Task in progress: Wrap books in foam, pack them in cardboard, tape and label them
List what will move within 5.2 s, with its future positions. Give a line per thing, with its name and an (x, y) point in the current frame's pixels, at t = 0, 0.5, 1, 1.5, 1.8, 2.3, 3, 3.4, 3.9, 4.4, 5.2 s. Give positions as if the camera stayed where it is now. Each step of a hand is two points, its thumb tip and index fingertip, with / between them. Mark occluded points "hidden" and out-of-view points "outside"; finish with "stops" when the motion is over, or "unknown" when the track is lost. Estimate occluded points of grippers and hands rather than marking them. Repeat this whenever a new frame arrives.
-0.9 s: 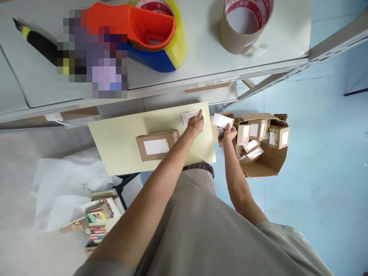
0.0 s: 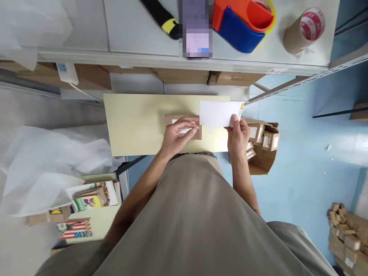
white shipping label: (221, 113) (175, 123) (153, 127) (159, 121) (171, 119) (193, 120) (205, 120) (205, 121) (200, 121) (195, 121) (196, 120)
left hand: (197, 129)/(198, 131) (138, 150)/(142, 151) (108, 156)/(118, 154) (117, 153)/(126, 151) (132, 151)/(138, 150) (159, 151)/(160, 149) (176, 154)/(174, 150) (172, 151)/(172, 148) (166, 148)/(169, 146) (164, 150)/(165, 148) (163, 150)/(168, 145)
right hand: (236, 115)/(231, 122) (187, 125)/(189, 126) (163, 132)/(168, 129) (172, 126)/(171, 122) (185, 123)/(183, 120) (209, 122)/(203, 119) (223, 121)/(217, 121) (224, 122)/(217, 121) (218, 121)/(212, 118) (213, 121)/(208, 121) (212, 120)/(208, 119)

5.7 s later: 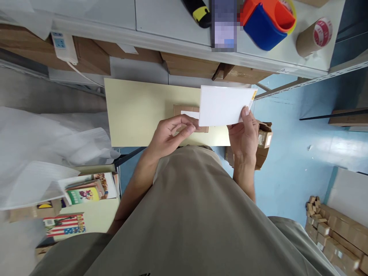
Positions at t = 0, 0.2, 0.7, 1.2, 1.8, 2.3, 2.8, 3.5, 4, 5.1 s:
white shipping label: (227, 106) (228, 107) (228, 107) (228, 110) (229, 113) (229, 115) (230, 113) (228, 112) (223, 115) (154, 126)
left hand: (198, 128)/(194, 131) (198, 127)/(194, 132) (201, 130)/(198, 130) (199, 132)/(196, 133) (201, 137)/(196, 138) (198, 132)/(192, 134) (198, 132)/(195, 125) (202, 137)/(198, 135) (203, 140)/(196, 137) (151, 125)/(150, 128)
right hand: (246, 106)/(237, 106) (246, 107)/(237, 107) (246, 107)/(238, 105) (247, 109)/(237, 108) (249, 114)/(239, 112) (249, 115)/(239, 114) (250, 114)/(239, 112) (247, 112)/(238, 110) (243, 114)/(234, 116) (155, 127)/(160, 134)

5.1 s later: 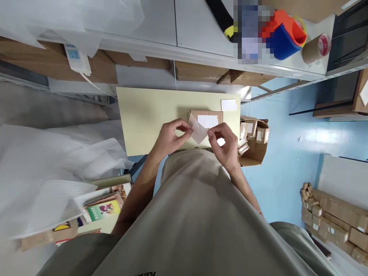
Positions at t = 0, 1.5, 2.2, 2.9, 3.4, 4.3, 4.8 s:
white shipping label: (199, 131) (285, 125) (299, 137) (301, 135) (281, 131) (208, 127) (215, 127)
label backing paper: hidden (249, 127) (252, 123) (274, 124) hidden hidden hidden
left hand: (193, 130)/(190, 133) (248, 130)/(246, 131) (253, 130)/(249, 128) (280, 122)/(270, 126) (279, 129)/(267, 131) (202, 128)/(194, 130) (207, 127)/(200, 130)
right hand: (208, 131)/(208, 137) (300, 128)/(292, 133) (309, 139)/(301, 142) (306, 137)/(299, 139) (278, 138)/(272, 140) (223, 130)/(220, 135) (227, 129)/(225, 134)

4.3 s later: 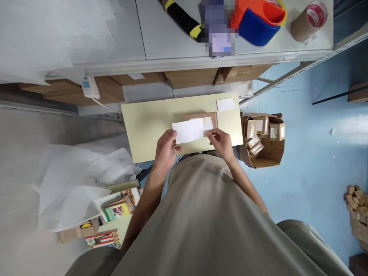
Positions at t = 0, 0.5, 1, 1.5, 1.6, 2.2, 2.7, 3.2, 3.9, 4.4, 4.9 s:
white shipping label: (189, 130) (200, 129) (203, 127) (201, 124) stops
left hand: (178, 131)/(175, 135) (188, 130)/(186, 134) (194, 125)/(191, 129) (190, 125)/(191, 126) (190, 124)/(191, 126) (190, 123)/(191, 125) (190, 123)/(191, 125) (190, 123)/(191, 125) (189, 125)/(190, 125) (192, 131)/(190, 128) (191, 130)/(190, 128)
right hand: (206, 132)/(206, 136) (212, 130)/(214, 135) (214, 126)/(216, 132) (211, 126)/(211, 129) (212, 125)/(211, 128) (212, 125)/(211, 127) (212, 125)/(211, 128) (203, 117)/(204, 119) (193, 123)/(195, 124) (192, 126)/(195, 129) (210, 128)/(212, 130)

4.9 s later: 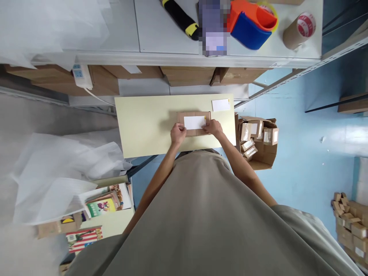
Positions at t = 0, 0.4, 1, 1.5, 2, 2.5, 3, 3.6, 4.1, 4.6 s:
white shipping label: (195, 122) (195, 122) (197, 116) hidden hidden hidden (269, 152) hidden hidden hidden
small taped cardboard parcel: (194, 123) (194, 123) (196, 126) (196, 132) (202, 139) (227, 150) (269, 160) (278, 152) (275, 147) hidden
left hand: (185, 128)/(184, 126) (181, 129)/(179, 127) (182, 128)/(182, 127) (183, 131)/(182, 131) (189, 137)/(185, 144) (216, 146)/(211, 152) (259, 160)/(256, 161) (278, 162)/(273, 161) (260, 160)/(254, 159) (249, 171)/(244, 169)
right hand: (203, 127)/(205, 130) (206, 129)/(209, 131) (211, 127)/(211, 132) (208, 131)/(210, 133) (216, 141)/(214, 145) (243, 154)/(237, 157) (285, 164)/(276, 164) (287, 154)/(283, 153) (275, 151)/(270, 151) (258, 161)/(249, 154)

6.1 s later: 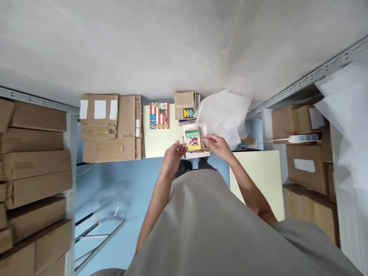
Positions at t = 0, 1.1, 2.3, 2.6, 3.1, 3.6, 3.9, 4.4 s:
tan book with colored semicircles: (185, 106) hidden (228, 192) (259, 209) (279, 209) (287, 216) (285, 217) (280, 211)
right hand: (203, 140)/(200, 139) (179, 131)/(181, 132) (237, 208)/(229, 211) (279, 239)/(261, 228) (300, 238)/(291, 225) (305, 231)/(294, 223) (321, 254)/(302, 234) (306, 245)/(300, 230)

